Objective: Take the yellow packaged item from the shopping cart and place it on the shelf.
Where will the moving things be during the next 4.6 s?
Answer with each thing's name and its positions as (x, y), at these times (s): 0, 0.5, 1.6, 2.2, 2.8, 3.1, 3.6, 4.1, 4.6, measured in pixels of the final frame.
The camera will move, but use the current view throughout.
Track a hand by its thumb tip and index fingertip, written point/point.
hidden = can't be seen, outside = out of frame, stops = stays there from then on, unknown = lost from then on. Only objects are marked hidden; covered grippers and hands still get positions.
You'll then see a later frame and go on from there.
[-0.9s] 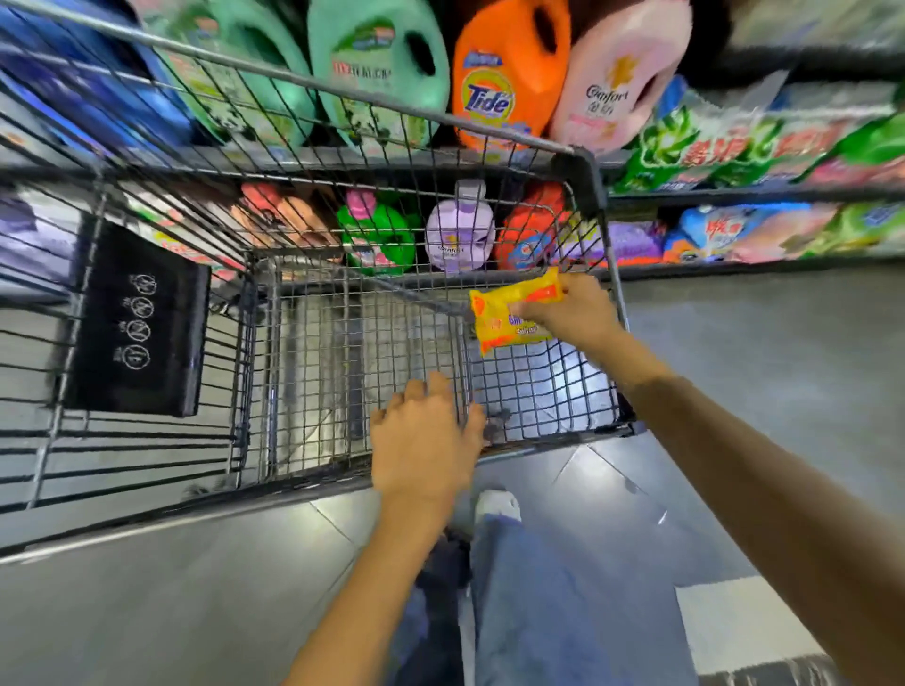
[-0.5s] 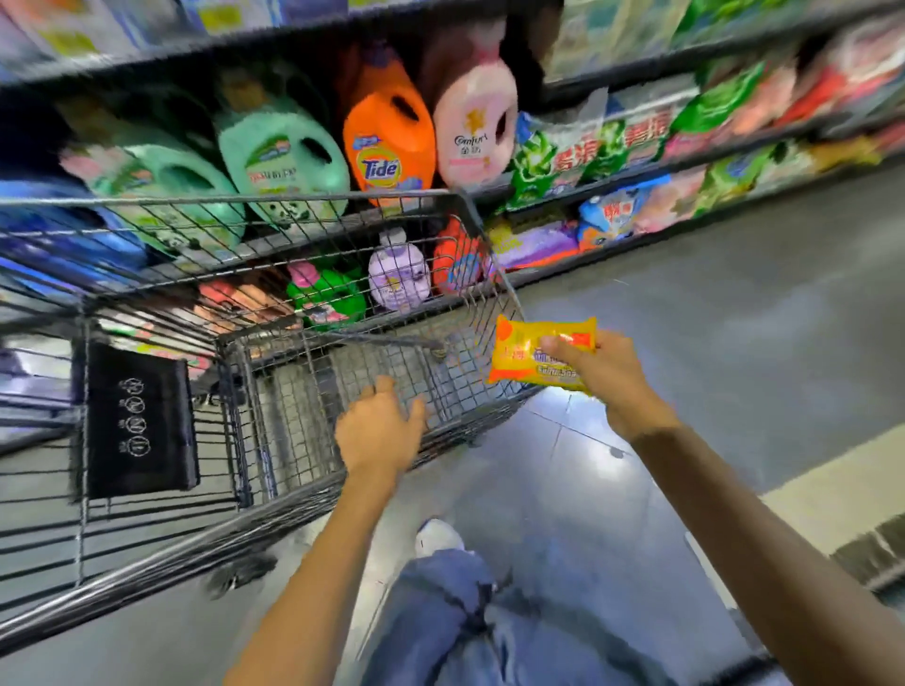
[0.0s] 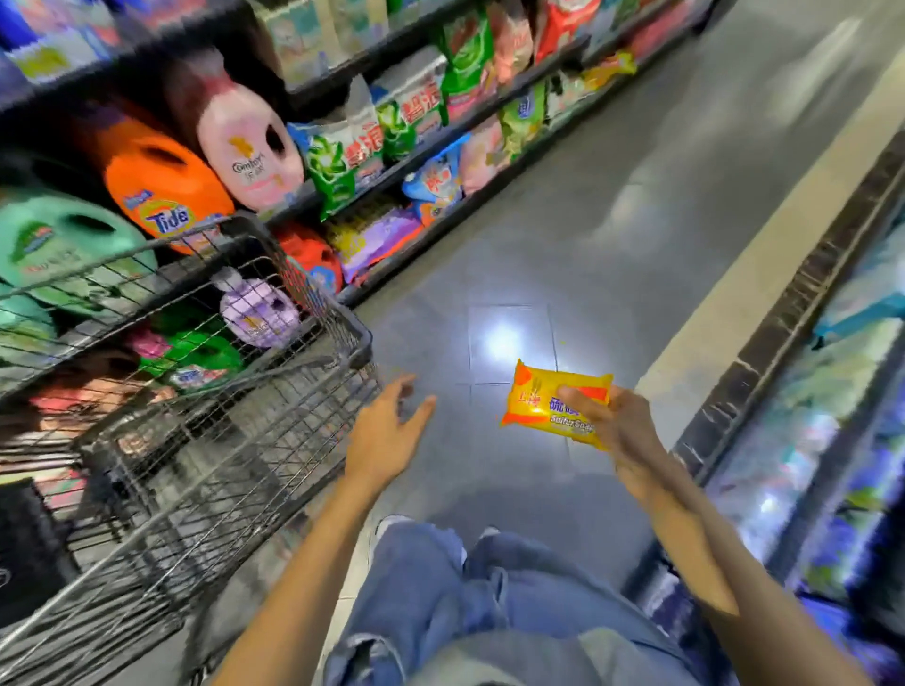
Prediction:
yellow soap packet: (557, 403) (655, 355) (778, 88) outside outside outside outside outside outside
left hand: (432, 399)/(417, 383) (510, 366)/(500, 355) (680, 101)/(670, 105) outside outside outside outside outside outside
right hand: (556, 391)/(560, 391) (656, 338)/(666, 337) (779, 82)/(780, 86) outside outside outside outside outside outside

